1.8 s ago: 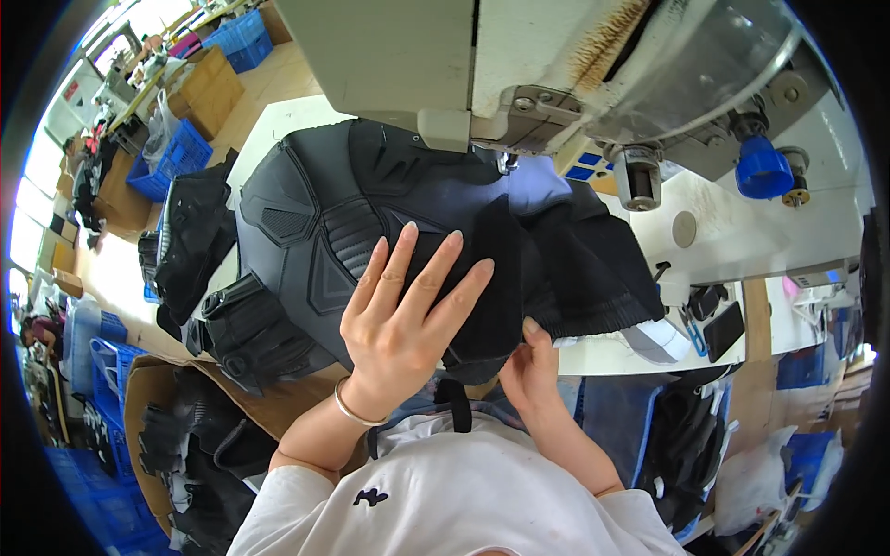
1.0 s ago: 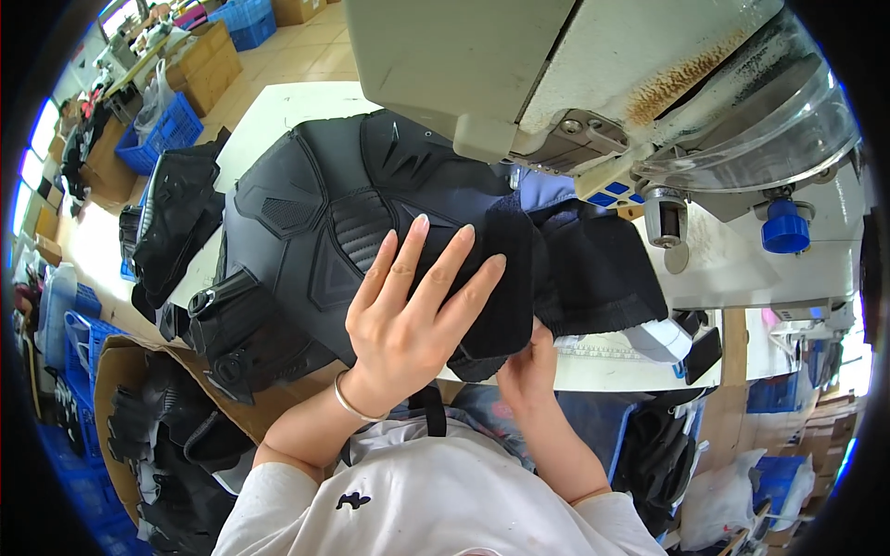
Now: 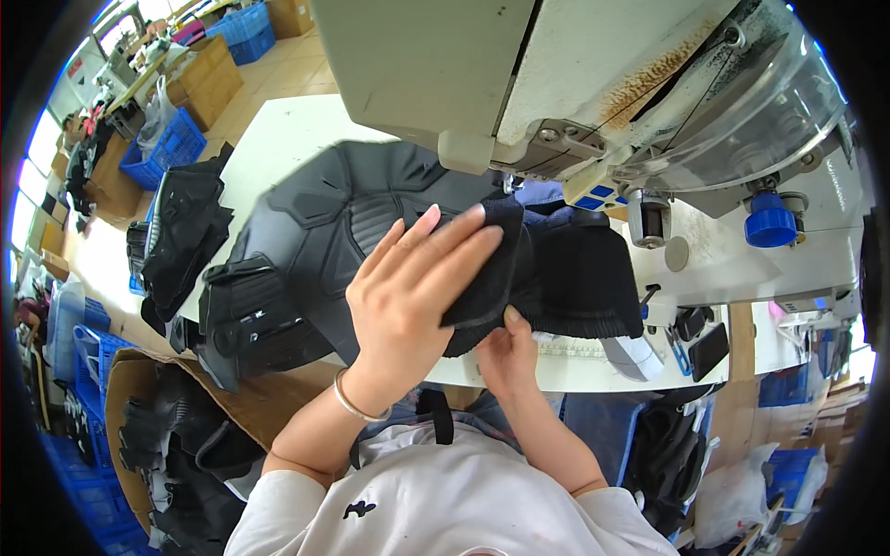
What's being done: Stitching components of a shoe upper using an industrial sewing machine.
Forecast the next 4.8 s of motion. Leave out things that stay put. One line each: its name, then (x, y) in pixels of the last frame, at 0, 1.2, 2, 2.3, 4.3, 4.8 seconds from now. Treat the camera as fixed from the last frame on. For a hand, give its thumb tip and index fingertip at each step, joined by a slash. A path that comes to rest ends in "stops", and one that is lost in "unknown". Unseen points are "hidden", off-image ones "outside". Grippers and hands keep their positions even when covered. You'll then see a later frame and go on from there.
black armored shoe upper with lining: (417, 257) (431, 220) (446, 226) (411, 194) hidden hidden
black armored shoe upper shell: (185, 229) (185, 229) (185, 229) hidden hidden (357, 198)
black and gray lining bootie: hidden hidden hidden hidden (671, 467) (776, 495)
left hand: (461, 276)/(487, 231) (431, 244)/(471, 221) (421, 275)/(428, 235) (439, 198)/(439, 203) unknown
right hand: (505, 308)/(494, 285) (469, 306)/(464, 289) (470, 301)/(472, 288) (475, 288)/(459, 272) (679, 483)/(694, 481) (736, 515)/(742, 513)

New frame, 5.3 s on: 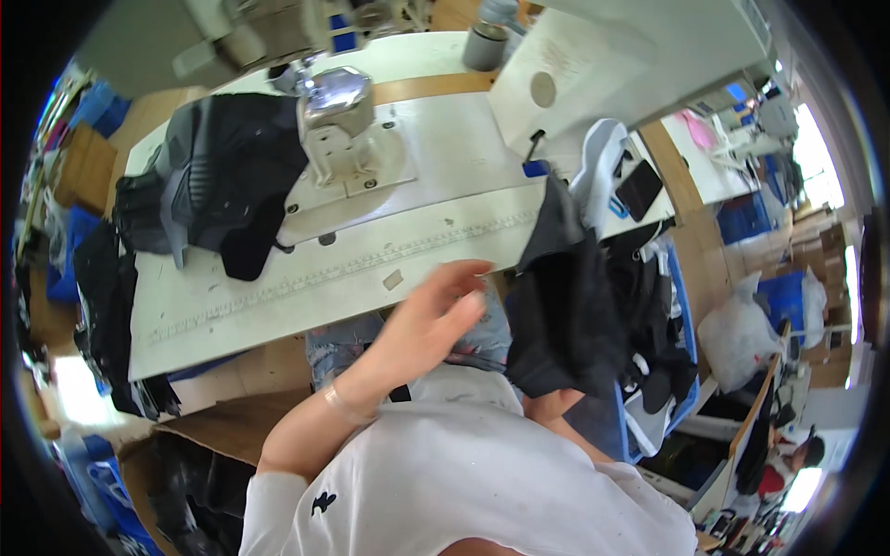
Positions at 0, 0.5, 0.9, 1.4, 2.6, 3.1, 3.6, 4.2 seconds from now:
black armored shoe upper shell: (220, 178) (220, 178) (220, 178) (221, 182) (261, 277) (265, 266) (266, 257) (269, 258)
black and gray lining bootie: (570, 285) (525, 262) (425, 295) (499, 220) (388, 214) (391, 190) stops
left hand: (485, 309)/(485, 265) (532, 314)/(508, 318) (475, 341)/(450, 343) (279, 132)/(261, 97) (257, 141)/(226, 153) (270, 144)/(236, 152) (272, 134)/(249, 130) (273, 136)/(240, 128)
right hand: (568, 350)/(587, 321) (671, 378)/(708, 343) (493, 275)/(500, 228) (516, 165)/(525, 148) (369, 118)/(362, 97) (363, 106)/(355, 87) (365, 113)/(360, 95) (365, 110)/(358, 94)

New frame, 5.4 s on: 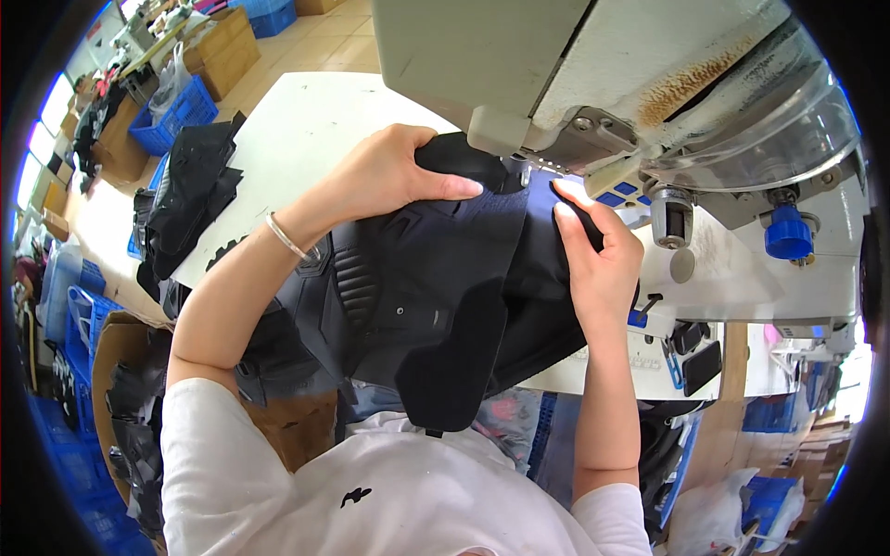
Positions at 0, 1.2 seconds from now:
left hand: (469, 188)/(416, 169) (477, 187)/(441, 173)

